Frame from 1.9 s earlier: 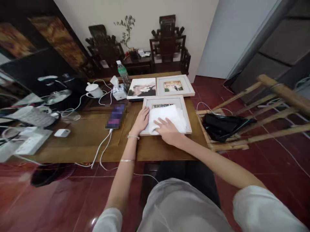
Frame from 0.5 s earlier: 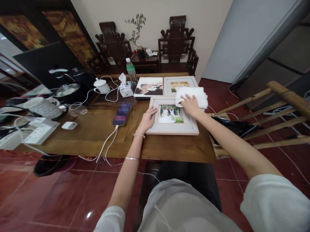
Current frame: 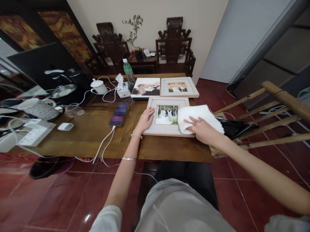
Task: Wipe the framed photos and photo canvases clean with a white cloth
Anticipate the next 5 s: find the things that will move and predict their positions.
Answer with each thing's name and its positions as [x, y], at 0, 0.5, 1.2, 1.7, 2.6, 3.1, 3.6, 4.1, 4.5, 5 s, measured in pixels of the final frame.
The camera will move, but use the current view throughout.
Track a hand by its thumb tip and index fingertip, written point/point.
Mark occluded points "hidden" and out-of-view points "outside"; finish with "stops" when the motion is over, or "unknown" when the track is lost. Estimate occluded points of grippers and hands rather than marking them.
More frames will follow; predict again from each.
white cloth: [199, 120] [192, 100] [191, 122] [180, 109] [184, 122] [180, 104] [180, 121] [179, 105] [178, 127] [175, 99]
right hand: [198, 131]/[186, 130] [188, 107]/[182, 105] [185, 131]/[178, 130] [177, 116]/[168, 113] [181, 132]/[171, 130] [176, 113]/[169, 111] [178, 131]/[167, 129] [176, 116]/[167, 114] [178, 139]/[164, 137] [172, 109]/[164, 106]

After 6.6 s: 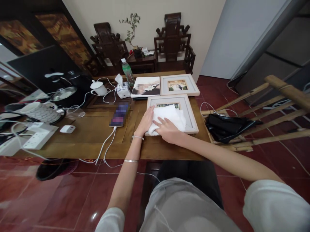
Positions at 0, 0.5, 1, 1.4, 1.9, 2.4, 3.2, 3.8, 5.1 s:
white cloth: [168, 120] [164, 96] [180, 95] [197, 108] [194, 101] [200, 118] [167, 117] [181, 98] [185, 111]
left hand: [153, 111]/[155, 106] [156, 115]/[157, 109] [151, 118]/[158, 110] [151, 118]/[158, 110] [152, 118]/[158, 110] [152, 118]/[158, 110] [152, 111]/[154, 106] [154, 116]/[158, 110] [154, 116]/[158, 110]
right hand: [161, 131]/[156, 130] [158, 103]/[153, 101] [175, 103]/[170, 103] [193, 117]/[186, 117] [192, 110]/[183, 107] [197, 128]/[187, 126] [160, 127]/[156, 127] [182, 106]/[175, 106] [183, 122]/[174, 118]

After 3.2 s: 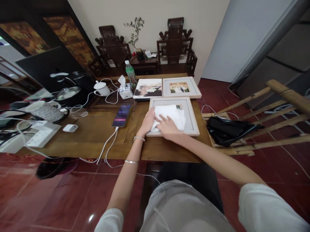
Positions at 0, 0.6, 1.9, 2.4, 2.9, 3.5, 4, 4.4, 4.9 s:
white cloth: [169, 119] [183, 101] [187, 113] [186, 111] [184, 111] [186, 104] [185, 121] [185, 111] [183, 110]
right hand: [161, 129]/[157, 128] [183, 109]/[176, 109] [184, 124]/[175, 120] [184, 122]/[173, 116] [179, 121]/[173, 118] [183, 113]/[176, 107] [185, 133]/[171, 130] [187, 121]/[173, 119] [182, 121]/[172, 120]

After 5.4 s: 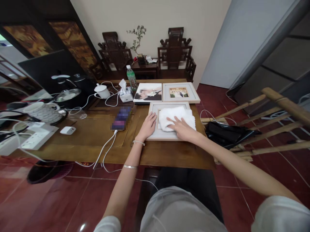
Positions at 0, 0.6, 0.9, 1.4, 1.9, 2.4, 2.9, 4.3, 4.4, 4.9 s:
white cloth: [177, 119] [178, 120] [178, 131] [177, 104] [177, 132] [166, 111] [172, 124] [194, 108] [195, 109] [186, 116]
left hand: [155, 121]/[158, 116] [156, 121]/[159, 116] [156, 121]/[159, 116] [155, 121]/[158, 116] [156, 121]/[159, 115] [154, 117]/[154, 109] [152, 116]/[154, 112] [155, 121]/[157, 116] stops
right hand: [180, 130]/[166, 127] [180, 131]/[166, 129] [181, 142]/[165, 142] [176, 113]/[167, 109] [179, 142]/[165, 143] [160, 120]/[156, 119] [167, 137]/[162, 135] [194, 117]/[185, 115] [193, 118]/[185, 118] [187, 123]/[176, 117]

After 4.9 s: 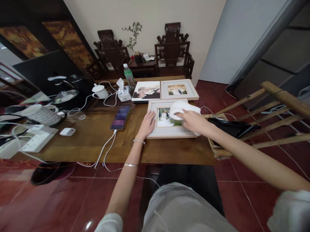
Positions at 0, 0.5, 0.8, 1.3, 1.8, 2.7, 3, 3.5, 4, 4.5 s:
white cloth: [185, 113] [168, 99] [189, 98] [199, 123] [182, 99] [181, 109] [181, 105] [177, 127] [180, 103] [179, 130]
right hand: [186, 120]/[175, 114] [163, 107]/[160, 107] [185, 105]/[179, 105] [200, 133]/[188, 136] [182, 108]/[173, 105] [181, 118]/[169, 114] [178, 115]/[169, 112] [181, 137]/[166, 138] [178, 114]/[168, 110] [180, 143]/[165, 141]

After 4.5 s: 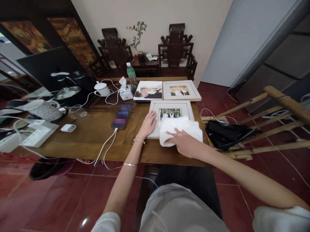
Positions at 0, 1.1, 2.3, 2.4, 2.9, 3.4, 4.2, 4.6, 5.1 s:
white cloth: [180, 131] [169, 126] [172, 124] [179, 125] [169, 126] [193, 128] [199, 113] [189, 114] [167, 100]
right hand: [181, 144]/[166, 142] [166, 137]/[157, 136] [166, 138]/[160, 136] [174, 138]/[167, 137] [156, 137]/[155, 137] [182, 137]/[178, 137] [195, 124]/[187, 122] [192, 126]/[178, 120] [161, 109]/[159, 109]

